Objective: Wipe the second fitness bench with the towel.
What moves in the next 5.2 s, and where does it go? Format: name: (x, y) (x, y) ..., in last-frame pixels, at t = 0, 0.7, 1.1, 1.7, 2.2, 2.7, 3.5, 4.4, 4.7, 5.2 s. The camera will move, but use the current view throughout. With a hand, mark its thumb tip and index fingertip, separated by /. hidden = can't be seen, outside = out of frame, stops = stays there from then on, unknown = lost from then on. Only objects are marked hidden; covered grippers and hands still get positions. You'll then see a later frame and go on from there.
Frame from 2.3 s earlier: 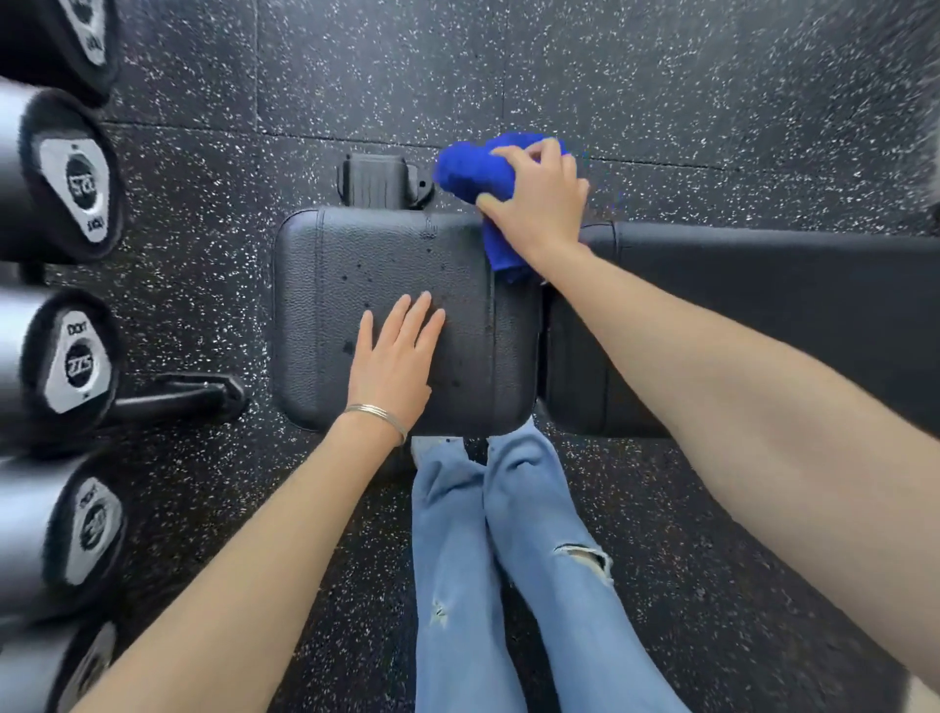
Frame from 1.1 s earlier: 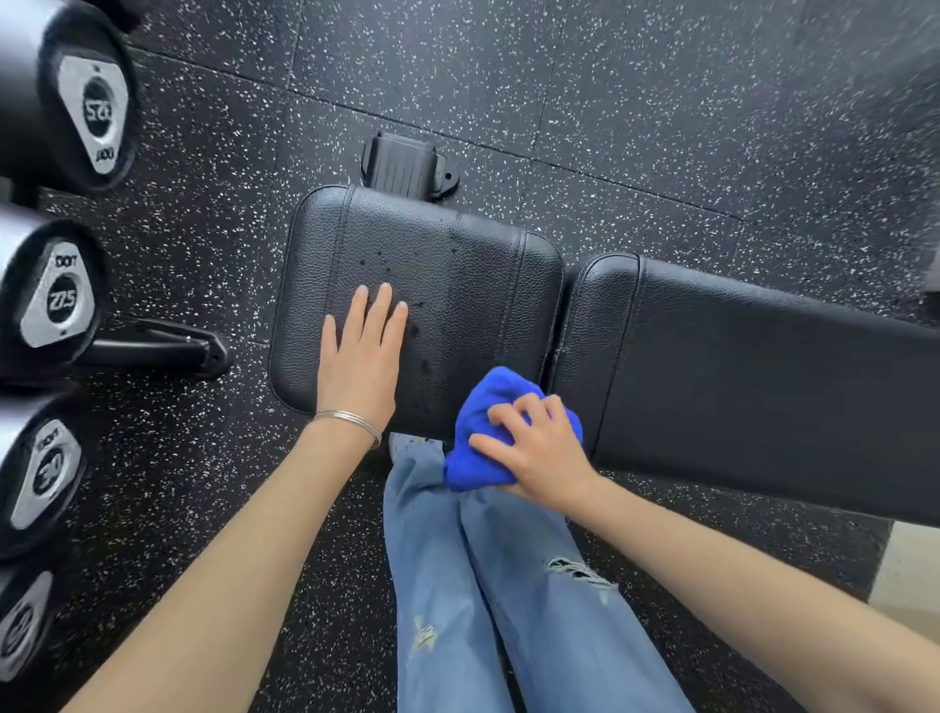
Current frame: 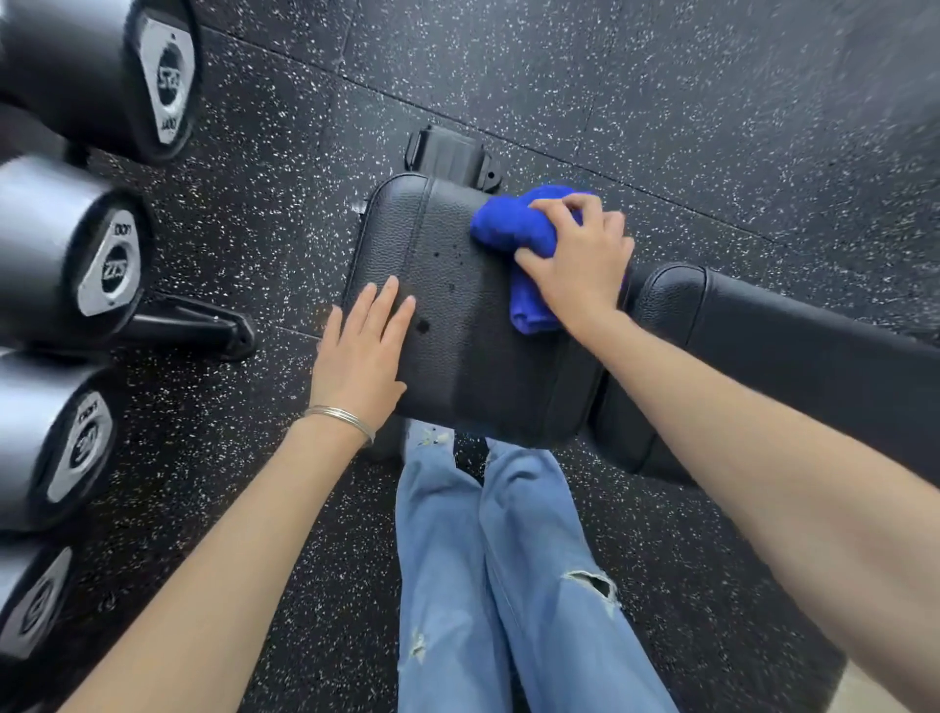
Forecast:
blue towel: (535, 247) (484, 229) (459, 221) (374, 260) (438, 235) (506, 419) (459, 276) (468, 355) (479, 228) (683, 309)
left hand: (402, 378)/(404, 287) (386, 365)/(383, 270) (376, 366)/(371, 281) (337, 419)/(326, 342) (316, 432)/(298, 366) (331, 406)/(325, 335) (356, 407)/(344, 333) (395, 369)/(382, 283) (421, 351)/(412, 263) (527, 352)/(553, 280)
right hand: (519, 255)/(533, 211) (465, 237)/(474, 200) (439, 211)/(457, 177) (354, 292)/(358, 257) (417, 250)/(433, 204) (508, 462)/(492, 433) (442, 300)/(447, 258) (473, 383)/(452, 363) (469, 237)/(472, 191) (679, 335)/(679, 308)

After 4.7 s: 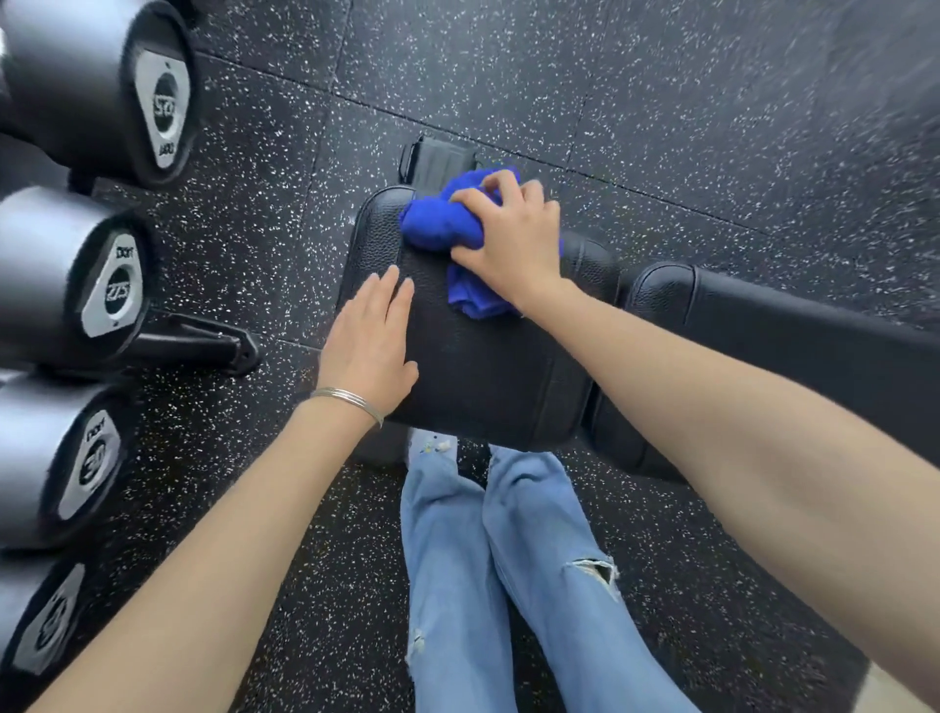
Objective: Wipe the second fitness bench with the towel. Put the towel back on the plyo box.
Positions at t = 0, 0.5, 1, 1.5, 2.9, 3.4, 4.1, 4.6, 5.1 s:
blue towel: (467, 235) (673, 307) (639, 422) (726, 496) hidden hidden hidden hidden hidden
left hand: (414, 358)/(402, 272) (519, 355)/(542, 284) (564, 396)/(595, 334) (607, 465)/(659, 383) unknown
right hand: (457, 245)/(459, 200) (670, 333)/(669, 306) (624, 454)/(632, 426) (705, 505)/(703, 455) unknown

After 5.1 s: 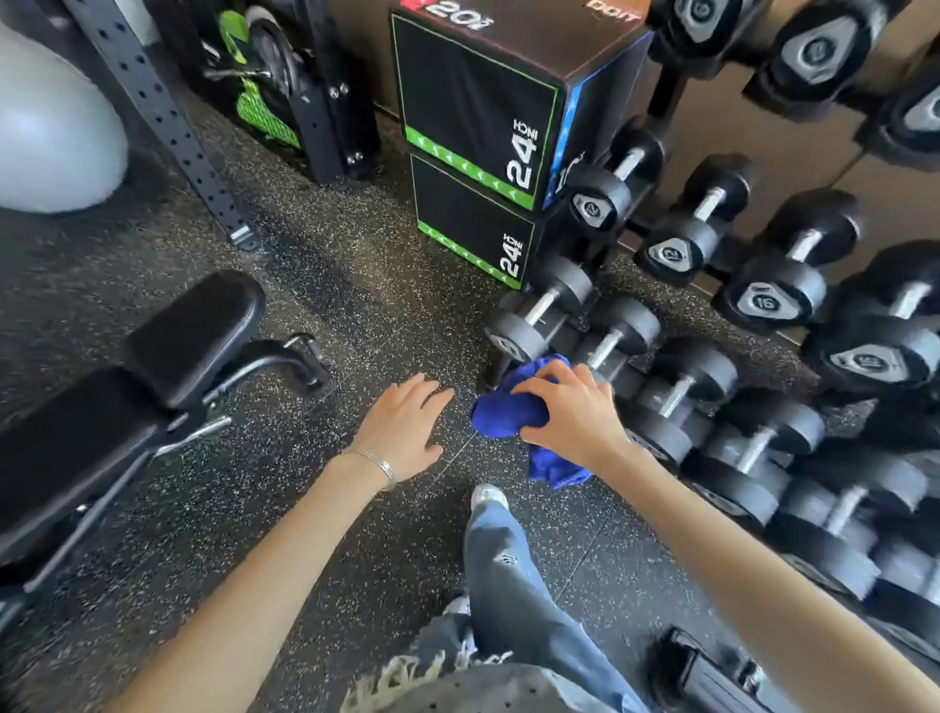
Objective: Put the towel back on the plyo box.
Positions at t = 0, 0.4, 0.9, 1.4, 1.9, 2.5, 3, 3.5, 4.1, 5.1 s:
blue towel: (532, 415) (499, 295) (472, 223) (404, 157) (400, 131) (438, 90) (477, 30) (504, 32) (510, 47) (550, 24)
left hand: (446, 438)/(451, 378) (430, 312)/(426, 267) (411, 239)/(410, 207) (355, 161)/(362, 135) (349, 136)/(358, 116) (403, 82)/(417, 67) (439, 33)/(458, 20) (470, 14)/(487, 3) (509, 28)/(516, 23) (535, 6)/outside
right hand: (520, 427)/(511, 389) (492, 302)/(480, 275) (465, 228)/(455, 209) (393, 161)/(394, 145) (390, 134)/(392, 122) (430, 92)/(435, 82) (471, 30)/(482, 21) (495, 25)/(513, 26) (520, 41)/(532, 48) (586, 10)/(588, 7)

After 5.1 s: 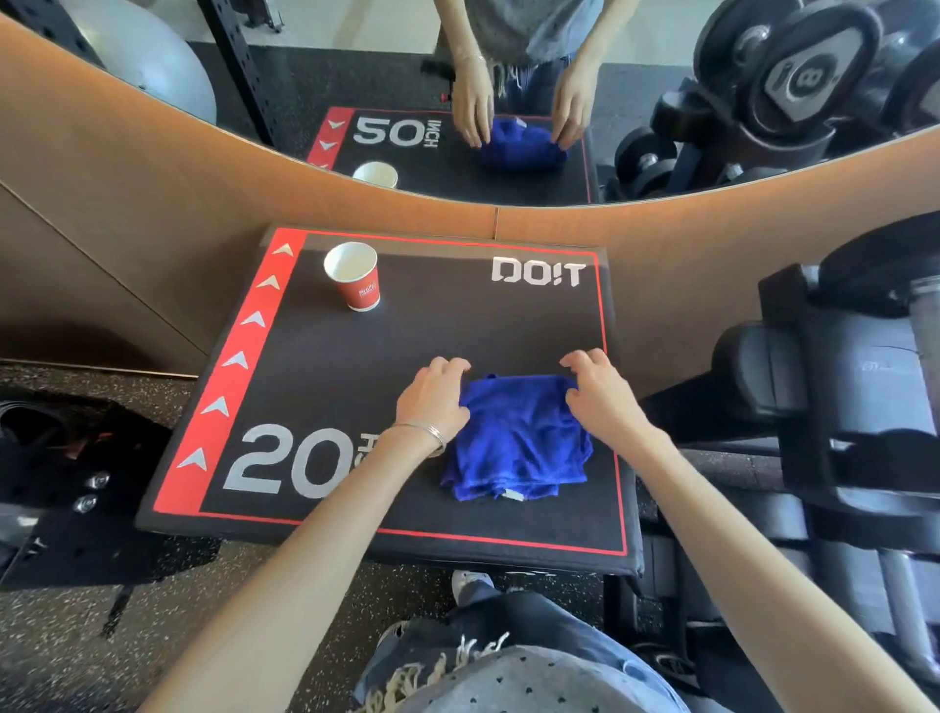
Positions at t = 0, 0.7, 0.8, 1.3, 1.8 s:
blue towel: (517, 435) (528, 400) (534, 385) (549, 320) (554, 281)
left hand: (466, 409)/(467, 371) (497, 429)/(513, 384) (501, 409)/(519, 367) (516, 343)/(537, 308) (519, 300)/(546, 270)
right hand: (577, 390)/(563, 366) (536, 430)/(541, 382) (542, 413)/(547, 367) (552, 342)/(559, 306) (562, 299)/(565, 264)

